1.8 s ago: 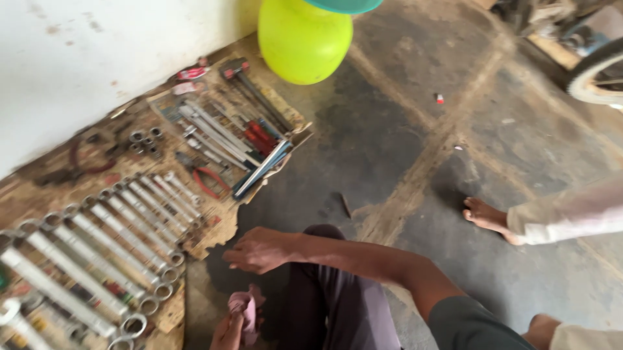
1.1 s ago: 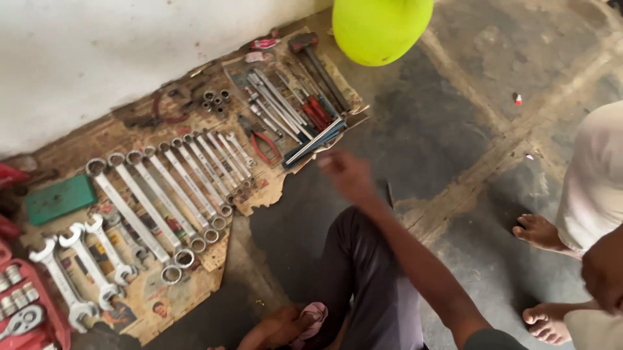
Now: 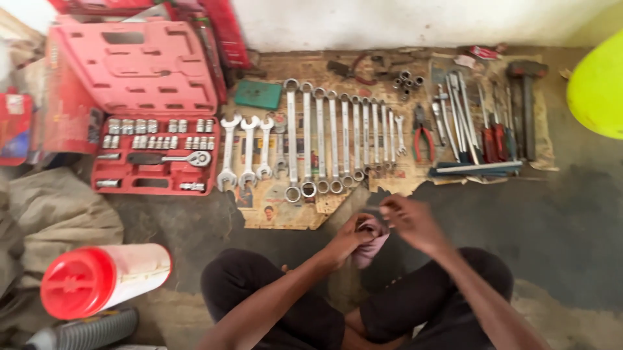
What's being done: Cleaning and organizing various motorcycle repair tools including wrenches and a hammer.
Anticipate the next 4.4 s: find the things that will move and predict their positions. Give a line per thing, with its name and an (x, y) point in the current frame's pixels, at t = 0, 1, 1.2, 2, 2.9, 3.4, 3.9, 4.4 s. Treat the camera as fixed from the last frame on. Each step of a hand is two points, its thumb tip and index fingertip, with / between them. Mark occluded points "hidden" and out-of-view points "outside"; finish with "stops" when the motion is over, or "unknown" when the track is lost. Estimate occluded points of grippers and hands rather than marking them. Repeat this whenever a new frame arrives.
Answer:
pink cleaning rag: (370, 241) (370, 221) (366, 215) (386, 229) (380, 230) (390, 239) (383, 233) (384, 238)
left hand: (371, 236)/(372, 219) (367, 222)/(373, 219) (358, 210)/(370, 204) (381, 229)/(386, 227) (376, 231)/(377, 234) (386, 223)/(396, 232) (360, 234)/(362, 233) (222, 179)/(218, 178)
right hand: (388, 210)/(386, 205) (369, 228)/(370, 211) (368, 236)/(364, 208) (394, 216)/(393, 222) (427, 196)/(421, 203) (388, 215)/(390, 223) (385, 228)/(380, 221) (385, 229)/(382, 225)

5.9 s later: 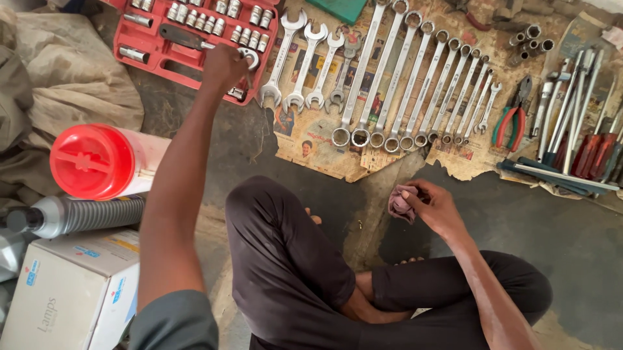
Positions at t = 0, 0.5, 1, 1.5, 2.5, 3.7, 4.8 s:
pink cleaning rag: (402, 203) (386, 157) (381, 143) (382, 166) (378, 163) (395, 157) (391, 149)
small dark hex key: hidden (365, 124) (372, 133) (378, 141) (371, 141) (379, 147) hidden
left hand: (249, 63)/(242, 68) (369, 121)/(358, 130) (380, 120)/(369, 132) (383, 127)/(366, 144) (375, 129)/(369, 141) (380, 127)/(370, 141) (385, 147)/(388, 148)
right hand: (406, 195)/(403, 189) (407, 163)/(403, 144) (407, 135)/(386, 134) (385, 159)/(392, 154) (378, 159)/(382, 149) (397, 156)/(396, 142) (404, 150)/(403, 139)

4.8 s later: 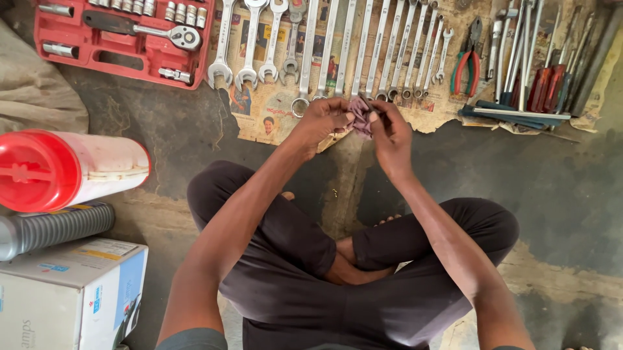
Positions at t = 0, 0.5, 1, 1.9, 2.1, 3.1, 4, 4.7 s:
pink cleaning rag: (359, 116) (347, 119) (342, 110) (340, 118) (335, 115) (335, 114) (329, 112) (334, 118)
left hand: (353, 115)/(356, 115) (340, 90)/(345, 93) (338, 109)/(344, 92) (340, 113)/(338, 111) (329, 103)/(333, 100) (337, 108)/(343, 97) (321, 93)/(326, 93) (336, 106)/(340, 109)
right hand: (371, 116)/(369, 104) (381, 112)/(379, 105) (364, 114)/(364, 104) (344, 136)/(338, 128) (348, 131)/(342, 123) (350, 128)/(346, 121) (344, 132)/(344, 125) (339, 136)/(341, 128)

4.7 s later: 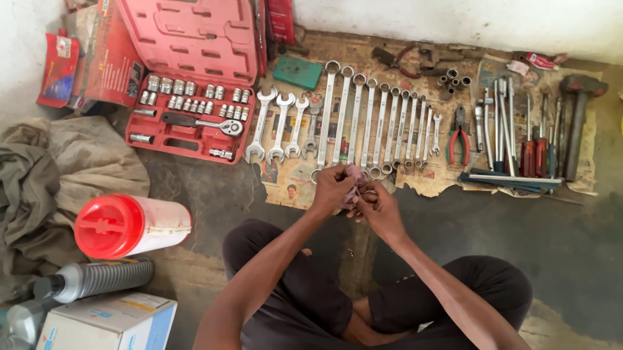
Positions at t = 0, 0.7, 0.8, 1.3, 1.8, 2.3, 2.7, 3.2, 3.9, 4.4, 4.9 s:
left hand: (353, 177)/(357, 179) (353, 179)/(354, 180) (353, 178)/(354, 180) (352, 178)/(358, 174) (351, 180)/(354, 181) (355, 182)/(360, 177) (355, 183)/(359, 181) (343, 168)/(348, 163) (360, 183)/(365, 179) (358, 181)/(365, 181) (350, 178)/(358, 175)
right hand: (356, 199)/(358, 193) (363, 191)/(363, 187) (363, 192)/(363, 188) (362, 194)/(363, 188) (361, 196)/(363, 190) (364, 195)/(366, 187) (364, 195)/(367, 189) (364, 198)/(366, 188) (368, 196)/(371, 186) stops

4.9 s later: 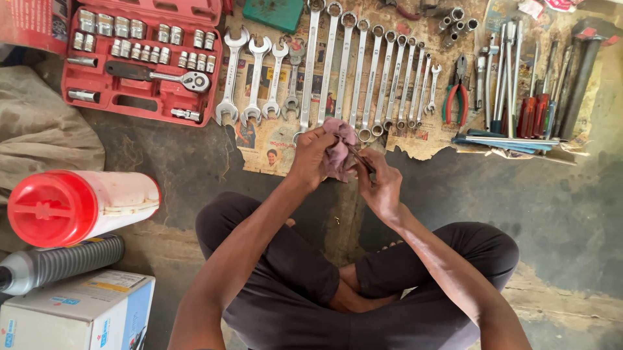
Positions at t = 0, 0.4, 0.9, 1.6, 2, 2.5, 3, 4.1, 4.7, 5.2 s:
left hand: (337, 137)/(346, 134) (347, 145)/(352, 140) (341, 142)/(348, 141) (345, 147)/(350, 141) (348, 146)/(355, 143) (346, 137)/(355, 134) (354, 145)/(361, 141) (352, 152)/(360, 145) (351, 147)/(358, 141) (329, 129)/(332, 123)
right hand: (357, 162)/(361, 152) (357, 161)/(360, 154) (354, 167)/(354, 162) (353, 168)/(354, 162) (355, 168)/(356, 162) (359, 168)/(360, 166) (360, 158)/(365, 153) (363, 160)/(368, 156) (360, 162)/(364, 160) (361, 164)/(363, 165)

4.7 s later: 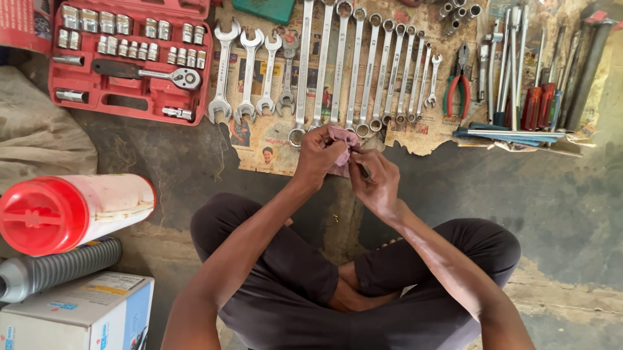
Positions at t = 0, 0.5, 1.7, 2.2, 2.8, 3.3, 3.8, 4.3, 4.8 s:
pink cleaning rag: (341, 150) (326, 140) (331, 146) (340, 154) (348, 163) (348, 152) (406, 189) (416, 201) (410, 193)
small dark hex key: (358, 158) (349, 154) (346, 153) (351, 154) (357, 145) (345, 145) hidden hidden hidden
left hand: (343, 143)/(350, 137) (320, 125)/(323, 119) (332, 130)/(337, 125) (340, 142)/(341, 135) (350, 149)/(355, 148) (343, 127)/(354, 135) (273, 114)/(277, 116) (215, 66)/(214, 63) (200, 81)/(192, 72)
right hand: (351, 159)/(356, 156) (353, 161)/(354, 161) (350, 162)/(352, 161) (345, 161)/(347, 154) (353, 156)/(352, 147) (351, 153)/(364, 130) (426, 174)/(423, 159) (442, 194)/(439, 184) (434, 187)/(430, 176)

